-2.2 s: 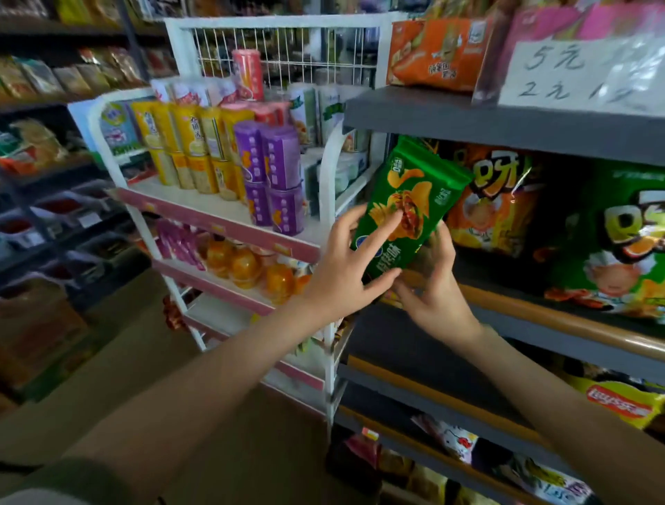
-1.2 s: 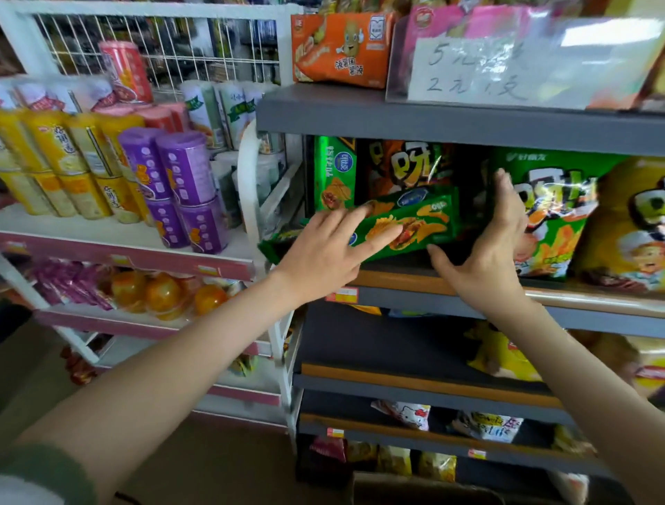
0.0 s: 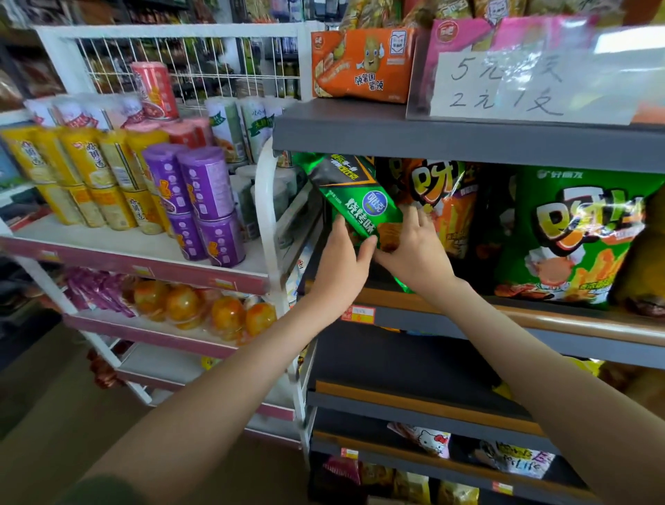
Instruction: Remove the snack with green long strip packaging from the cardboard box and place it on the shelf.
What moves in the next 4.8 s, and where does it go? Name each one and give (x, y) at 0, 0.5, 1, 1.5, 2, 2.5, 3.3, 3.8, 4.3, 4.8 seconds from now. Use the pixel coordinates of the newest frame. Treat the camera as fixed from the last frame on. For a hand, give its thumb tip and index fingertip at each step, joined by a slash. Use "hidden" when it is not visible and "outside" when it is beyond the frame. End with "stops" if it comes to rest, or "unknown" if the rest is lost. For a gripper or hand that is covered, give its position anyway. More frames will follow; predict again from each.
long green snack pack: (364, 210) (357, 217) (361, 214) (365, 208) (323, 210) stops
long green snack pack: hidden hidden hidden hidden outside outside outside outside outside (464, 397)
left hand: (370, 236)/(349, 213) (340, 218)/(333, 178) (348, 251)/(344, 191) (353, 236)/(351, 183) (413, 385)/(408, 351) outside outside outside outside/(425, 482) (392, 402)/(396, 339)
right hand: (369, 246)/(400, 206) (359, 247)/(371, 180) (353, 271)/(360, 196) (365, 249)/(365, 194) (458, 375)/(443, 347) outside outside outside outside/(463, 493) (443, 394)/(416, 343)

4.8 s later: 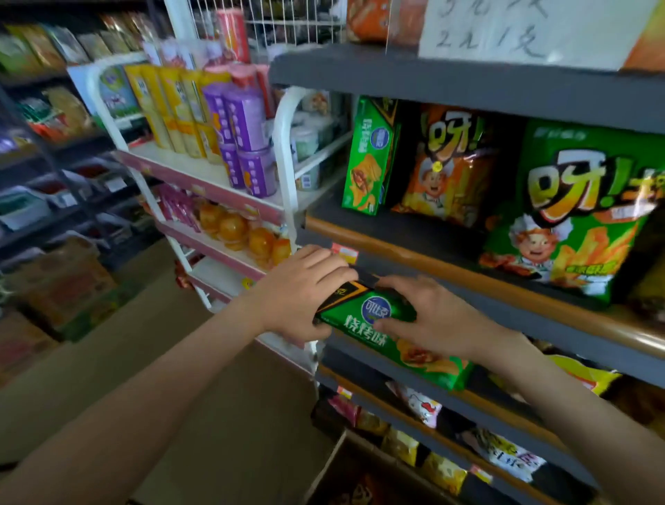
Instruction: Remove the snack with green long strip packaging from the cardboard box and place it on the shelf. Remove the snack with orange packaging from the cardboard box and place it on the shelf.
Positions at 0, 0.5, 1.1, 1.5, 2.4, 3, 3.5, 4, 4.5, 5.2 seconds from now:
long green snack pack: (390, 330) (360, 224) (349, 179) (354, 176) (352, 164) stops
orange snack bag: (362, 491) (362, 491) (362, 491) (362, 491) (362, 491) (362, 491) (362, 491) outside outside (379, 420)
left hand: (335, 321)/(351, 271) (312, 211)/(324, 163) (338, 186)/(346, 136) (351, 174)/(352, 134) (339, 193)/(352, 147) (334, 329)/(341, 297) (357, 496)/(353, 464) outside/(358, 486) outside/(353, 484) (396, 446)/(357, 379)
right hand: (370, 321)/(368, 278) (354, 209)/(362, 200) (345, 206)/(393, 144) (334, 197)/(374, 137) (348, 200)/(384, 145) (356, 331)/(354, 295) outside/(385, 460) outside/(374, 487) outside/(393, 495) (374, 443)/(419, 369)

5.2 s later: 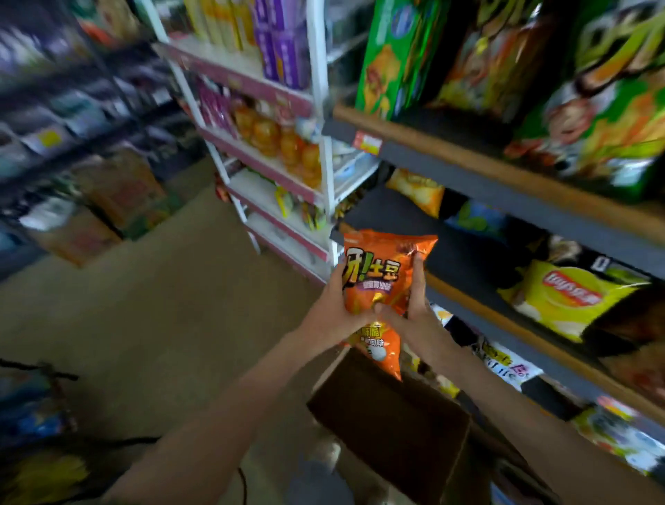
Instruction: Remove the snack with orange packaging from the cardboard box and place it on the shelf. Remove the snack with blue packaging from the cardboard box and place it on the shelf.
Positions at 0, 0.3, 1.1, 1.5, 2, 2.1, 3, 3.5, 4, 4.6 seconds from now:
orange snack bag: (379, 292) (413, 203) (493, 48) (457, 28) (463, 22) (461, 21) hidden hidden hidden hidden
left hand: (391, 310)/(365, 258) (407, 233)/(374, 161) (437, 117)/(452, 33) (443, 93)/(447, 22) (452, 94)/(475, 16) (462, 106)/(475, 36) outside outside outside outside
right hand: (370, 301)/(422, 248) (405, 228)/(508, 153) (488, 109)/(561, 61) (467, 99)/(560, 3) (469, 82)/outside (470, 98)/(504, 19) outside outside outside outside

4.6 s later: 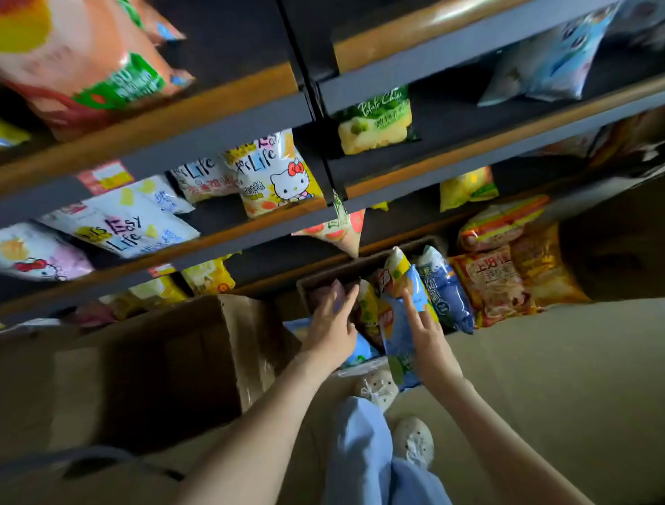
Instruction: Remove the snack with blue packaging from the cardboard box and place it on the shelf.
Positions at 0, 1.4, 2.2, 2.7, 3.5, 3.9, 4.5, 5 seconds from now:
blue Lay's chip bag: (405, 325) hidden outside outside stops
blue Lay's chip bag: (348, 349) (348, 349) (348, 349) (348, 349) (338, 338) (338, 340) (135, 309) outside

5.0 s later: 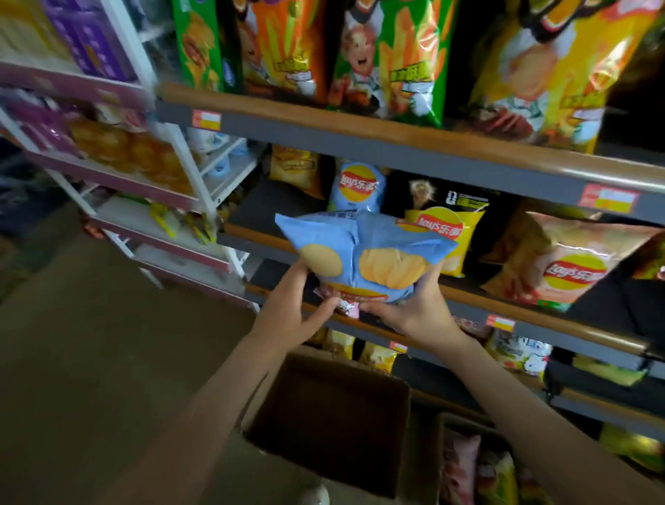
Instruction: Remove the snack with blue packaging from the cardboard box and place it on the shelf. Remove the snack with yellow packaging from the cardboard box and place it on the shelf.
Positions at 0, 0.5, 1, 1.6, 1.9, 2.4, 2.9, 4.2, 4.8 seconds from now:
blue Lay's chip bag: (364, 258) (359, 210) (338, 210) stops
yellow-green chip bag: (558, 486) (558, 486) (558, 486) (558, 486) (546, 483) outside outside outside outside
left hand: (337, 294)/(330, 268) (328, 234)/(315, 195) (385, 301)/(374, 273) (518, 501)/(520, 471) (506, 499)/(509, 469) outside/(622, 460) outside (662, 131)/outside (571, 127)/(632, 40)
right hand: (365, 302)/(396, 251) (348, 235)/(383, 203) (400, 298)/(413, 269) outside outside/(557, 478) outside outside outside (660, 130)/outside

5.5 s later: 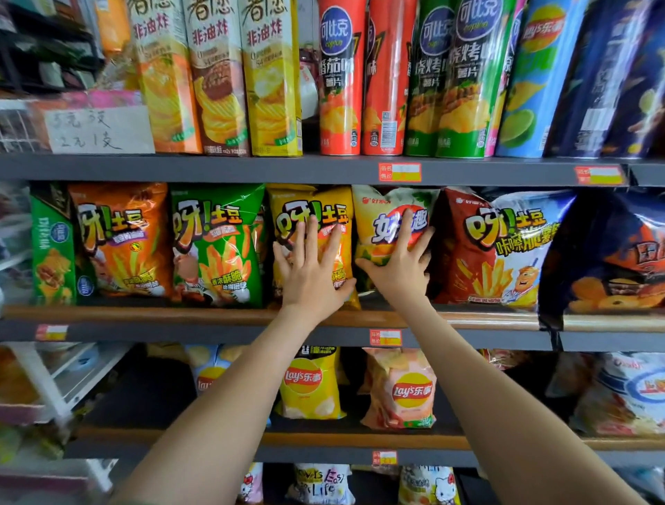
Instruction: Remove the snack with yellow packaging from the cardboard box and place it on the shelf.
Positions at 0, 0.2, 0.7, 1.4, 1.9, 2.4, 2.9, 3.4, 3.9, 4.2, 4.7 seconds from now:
yellow-green chip bag: (395, 234) (393, 231) (386, 235) (390, 256) (390, 256) (390, 256) (390, 256) (390, 256) hidden hidden hidden
yellow-green chip bag: outside outside outside outside outside outside outside (613, 413) (441, 263) (410, 246) (392, 244)
left hand: (354, 276)/(335, 222) (350, 279)/(332, 224) (342, 284)/(321, 228) outside/(497, 485) outside outside outside (563, 461)/(521, 376) (401, 323)/(374, 261) (388, 314)/(371, 248) (367, 278)/(375, 232)
right hand: (356, 259)/(409, 212) (363, 250)/(411, 209) (357, 269)/(393, 212) (529, 480)/(521, 441) outside outside outside (597, 483)/(662, 380) (442, 316)/(486, 245) (418, 299)/(455, 234) (397, 283)/(416, 227)

